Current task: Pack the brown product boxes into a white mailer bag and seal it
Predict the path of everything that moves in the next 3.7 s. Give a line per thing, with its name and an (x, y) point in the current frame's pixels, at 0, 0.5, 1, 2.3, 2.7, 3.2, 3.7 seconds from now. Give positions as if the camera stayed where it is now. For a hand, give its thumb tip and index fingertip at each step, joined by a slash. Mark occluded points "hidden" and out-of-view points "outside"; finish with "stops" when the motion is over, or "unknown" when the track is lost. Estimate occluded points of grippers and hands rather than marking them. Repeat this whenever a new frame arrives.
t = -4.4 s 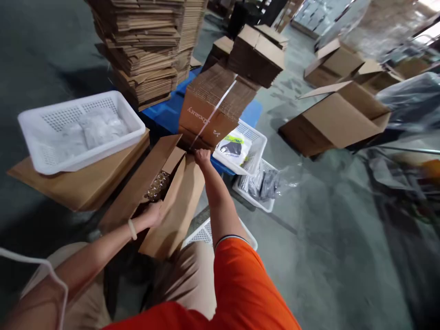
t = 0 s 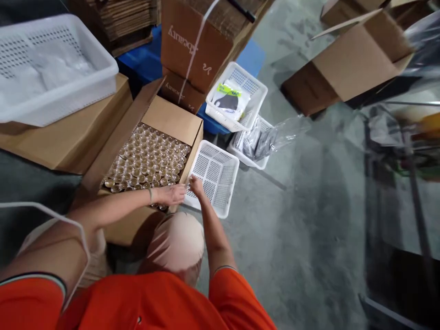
white perforated plastic basket: (212, 178) (227, 186) stops
handful of small white-and-gold bottles: hidden (167, 175) (164, 177) (153, 161) (222, 177) (224, 185) (224, 185)
left hand: (179, 197)/(178, 198) (163, 179)/(167, 170) (157, 187)/(162, 176) (154, 159)/(154, 151) (218, 172)/(215, 164) (171, 166)/(169, 155) (166, 168)/(159, 148)
right hand: (189, 178)/(188, 174) (173, 173)/(168, 166) (167, 180)/(160, 165) (170, 164)/(168, 157) unknown

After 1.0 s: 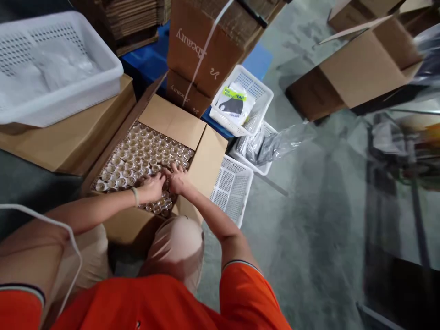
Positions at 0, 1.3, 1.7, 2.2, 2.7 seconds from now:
handful of small white-and-gold bottles: (166, 181) (156, 165) (225, 182) (226, 191) (226, 191)
left hand: (159, 190)/(164, 179) (158, 164)/(158, 155) (221, 178)/(218, 169) (174, 169)/(172, 159) (168, 171)/(161, 150)
right hand: (169, 184)/(162, 168) (173, 168)/(170, 161) unknown

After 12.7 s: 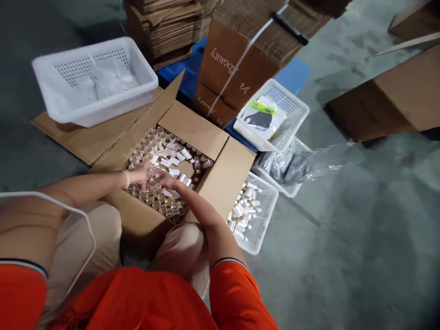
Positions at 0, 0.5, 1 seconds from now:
handful of small white-and-gold bottles: (153, 177) (149, 177) (171, 172)
left hand: (150, 187)/(151, 161) (149, 186)/(149, 164) (162, 184)/(172, 159)

